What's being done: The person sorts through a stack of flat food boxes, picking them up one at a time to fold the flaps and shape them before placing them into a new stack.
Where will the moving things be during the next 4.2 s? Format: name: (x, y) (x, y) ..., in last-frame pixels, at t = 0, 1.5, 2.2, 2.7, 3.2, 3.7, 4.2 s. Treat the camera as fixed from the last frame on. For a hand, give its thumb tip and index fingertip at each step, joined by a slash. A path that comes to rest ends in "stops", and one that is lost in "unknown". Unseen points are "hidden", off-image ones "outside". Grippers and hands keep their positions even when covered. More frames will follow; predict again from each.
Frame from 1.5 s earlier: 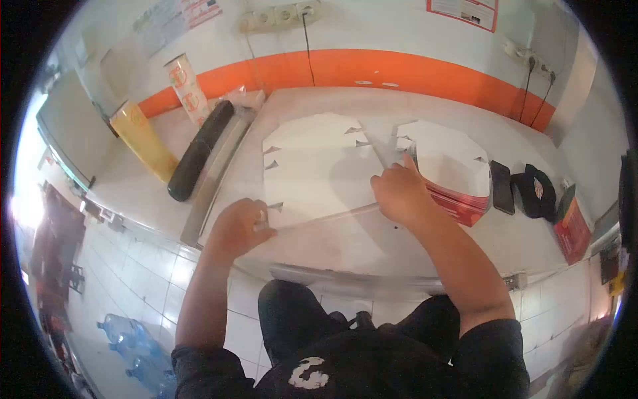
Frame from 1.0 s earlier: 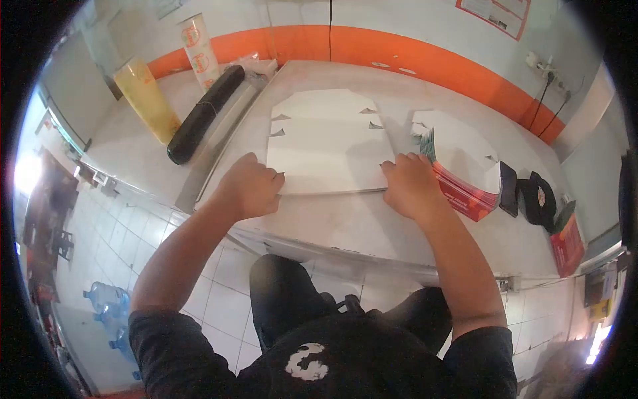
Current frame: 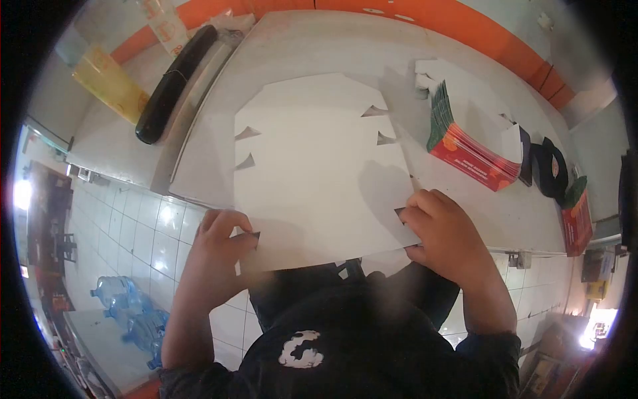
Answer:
stack of flat white box blanks: (319, 170) (310, 125) (310, 136) (300, 124) (263, 158) (252, 126) (267, 107)
left hand: (260, 275)/(254, 248) (298, 158)/(286, 142) (238, 220)/(235, 191) (238, 203)/(234, 192) (323, 226)/(314, 195) (179, 202)/(164, 178) (188, 193)/(173, 165)
right hand: (410, 247)/(408, 219) (353, 171)/(355, 135) (353, 197)/(359, 196) (352, 169)/(355, 165) (353, 135)/(357, 97) (371, 122)/(372, 87) (402, 125)/(414, 87)

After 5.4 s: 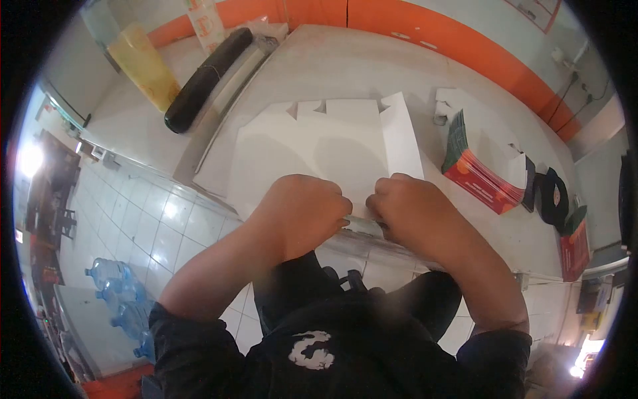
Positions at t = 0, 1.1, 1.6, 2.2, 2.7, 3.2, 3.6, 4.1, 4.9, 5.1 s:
stack of flat white box blanks: (324, 160) (347, 152) (343, 100) (338, 145) (330, 146) (329, 137) (324, 147) (295, 165) (285, 163) (282, 160)
left hand: (337, 225)/(336, 215) (347, 185)/(340, 142) (205, 118)/(229, 69) (254, 199)/(227, 153) (297, 217)/(292, 201) (302, 192)/(290, 184) (281, 218)/(271, 185) (284, 216)/(248, 182) (280, 221)/(253, 179) (274, 223)/(252, 180)
right hand: (384, 213)/(383, 213) (388, 189)/(383, 151) (438, 147)/(454, 109) (330, 194)/(330, 186) (333, 199)/(332, 196) (336, 192)/(323, 175) (331, 213)/(323, 195) (332, 220)/(314, 197) (304, 203)/(311, 170) (299, 196)/(308, 170)

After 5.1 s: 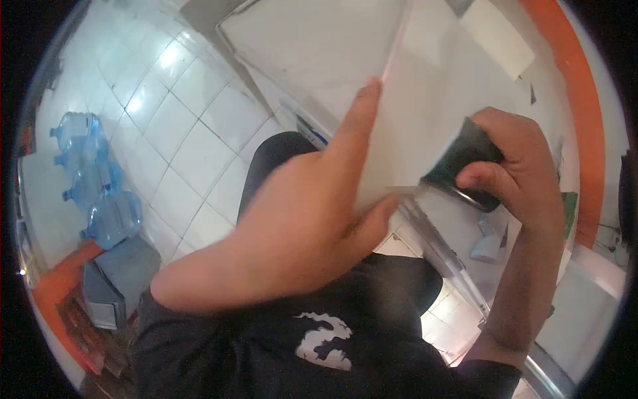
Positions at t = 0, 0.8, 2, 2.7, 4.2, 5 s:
stack of flat white box blanks: (459, 105) (476, 109) (527, 97) (533, 90) stops
nested stack of folded red boxes: (568, 214) (568, 214) (561, 240) (568, 229) hidden hidden
left hand: (372, 199)/(367, 89) (439, 109)/(445, 30) (509, 145)/(510, 123) (593, 95)/(586, 88) unknown
right hand: (452, 190)/(466, 142) (487, 179)/(512, 145) (575, 229)/(587, 214) (541, 235)/(561, 221) unknown

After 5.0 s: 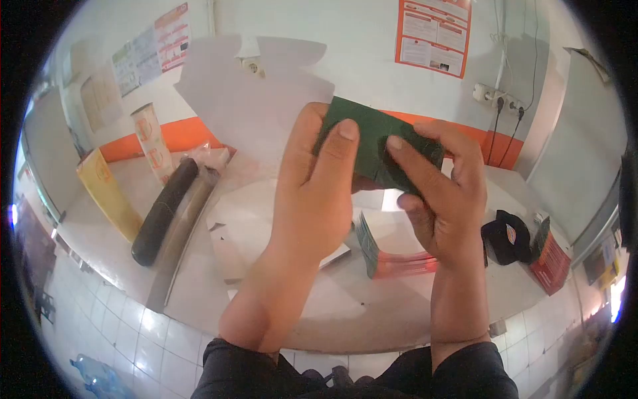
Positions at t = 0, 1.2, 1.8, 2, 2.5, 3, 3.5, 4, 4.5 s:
nested stack of folded red boxes: (397, 241) (401, 237) (404, 235) (407, 233) (410, 239) stops
red, green and white food box: (309, 120) (396, 216) (405, 223) (408, 222) (412, 228) stops
red, green and white food box: hidden hidden hidden hidden (274, 229) (382, 155) (364, 138) (391, 176) (364, 115)
left hand: (344, 118)/(360, 119) (380, 279)/(375, 252) (373, 275)/(372, 255) (375, 270)/(371, 254) (303, 280)/(299, 246) (305, 159)/(316, 136) (334, 184)/(315, 151) (350, 189)/(340, 163) (357, 192)/(366, 174)
right hand: (391, 210)/(392, 153) (433, 215)/(428, 200) (437, 275)/(429, 246) (433, 271)/(429, 245) (421, 251)/(425, 189) (412, 184)/(419, 146) (434, 159)/(468, 124) (410, 181)/(441, 155) (470, 127)/(475, 103)

